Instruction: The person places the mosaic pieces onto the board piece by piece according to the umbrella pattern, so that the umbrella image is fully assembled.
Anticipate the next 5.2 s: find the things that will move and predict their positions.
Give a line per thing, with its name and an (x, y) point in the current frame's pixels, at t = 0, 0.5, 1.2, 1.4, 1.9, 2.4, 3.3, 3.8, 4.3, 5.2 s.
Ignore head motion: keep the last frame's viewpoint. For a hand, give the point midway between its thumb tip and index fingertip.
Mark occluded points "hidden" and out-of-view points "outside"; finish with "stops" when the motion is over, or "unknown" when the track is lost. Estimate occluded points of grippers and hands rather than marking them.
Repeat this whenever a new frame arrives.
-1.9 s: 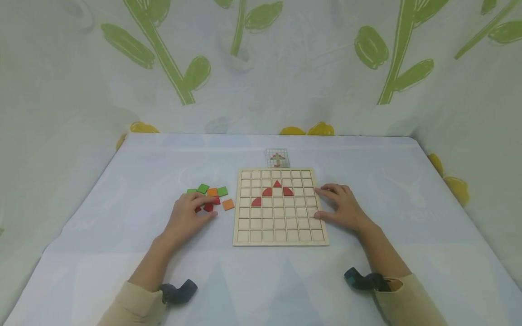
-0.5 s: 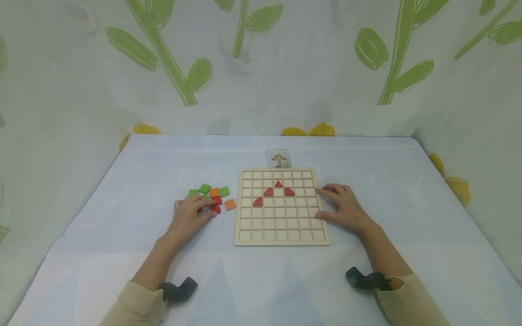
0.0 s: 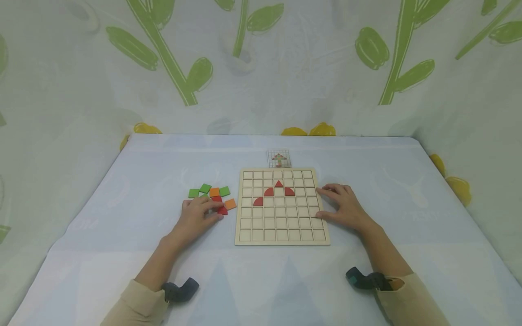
red quarter-circle tile: (222, 211) (226, 215) (242, 212) (246, 211) (262, 208) (272, 206) (298, 204) (301, 202) stops
left hand: (221, 213) (224, 217) (240, 214) (246, 212) (260, 209) (272, 208) (298, 204) (301, 202) (302, 202) (289, 205)

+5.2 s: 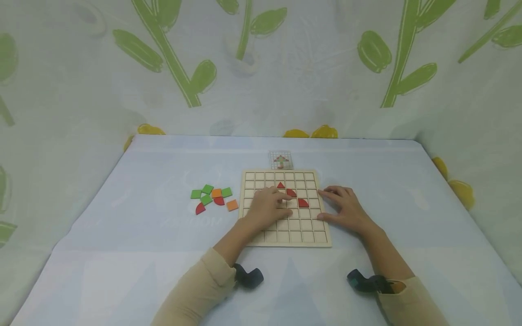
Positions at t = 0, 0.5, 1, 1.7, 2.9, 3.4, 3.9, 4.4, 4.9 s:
red quarter-circle tile: (219, 201) (219, 201) (219, 201) (219, 201) (220, 203) (227, 204) (237, 207) (248, 213) (263, 222)
left hand: (291, 206) (275, 206) (258, 206) (229, 202) (223, 206) (230, 206) (239, 211) (252, 214) (266, 225)

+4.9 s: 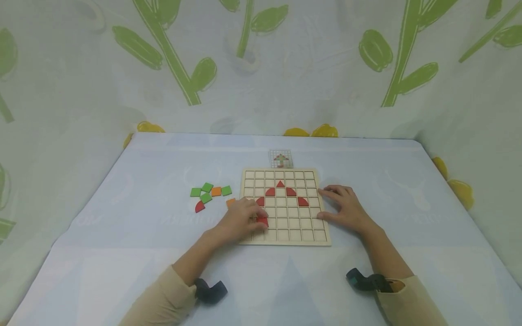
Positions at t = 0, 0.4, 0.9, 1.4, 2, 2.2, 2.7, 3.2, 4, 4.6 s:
red quarter-circle tile: (263, 221) (269, 231) (271, 234) stops
left hand: (266, 224) (272, 233) (275, 236) (274, 236) (272, 234) (266, 230) (254, 231) (236, 226) (207, 213) (197, 211)

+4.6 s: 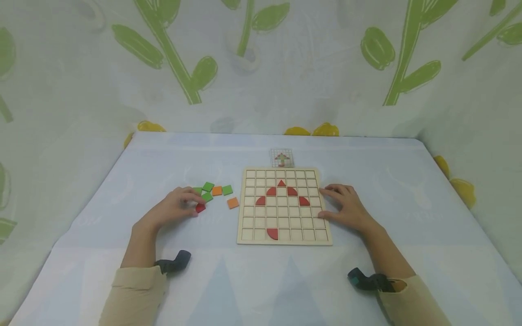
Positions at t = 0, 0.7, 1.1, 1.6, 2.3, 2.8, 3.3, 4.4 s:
red quarter-circle tile: (200, 207) (203, 213) (210, 217) (223, 217) (236, 220) (244, 220) (258, 222) (282, 233)
left hand: (198, 211) (203, 216) (207, 219) (220, 221) (231, 225) (240, 226) (254, 227) (280, 237)

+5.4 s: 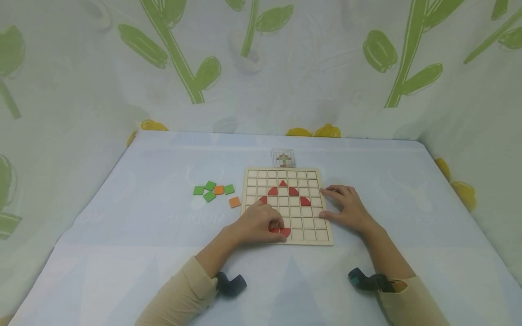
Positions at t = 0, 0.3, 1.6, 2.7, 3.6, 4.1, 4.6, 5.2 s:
orange square tile: (235, 202) (235, 202) hidden (235, 201) (237, 195) (249, 195) (260, 196) (274, 197)
left hand: (283, 235) (281, 234) (251, 211) (235, 203) (236, 195) (247, 196) (259, 197) (275, 198)

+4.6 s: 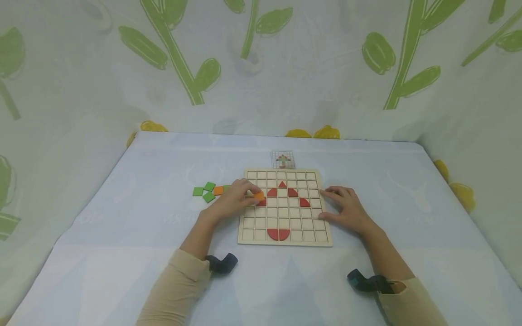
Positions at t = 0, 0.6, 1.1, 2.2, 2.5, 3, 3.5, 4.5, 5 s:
orange square tile: (259, 197) (274, 198) (283, 201) stops
left hand: (258, 198) (274, 200) (282, 201) (282, 201) (276, 201) (263, 196) (245, 193) (218, 192) (220, 190)

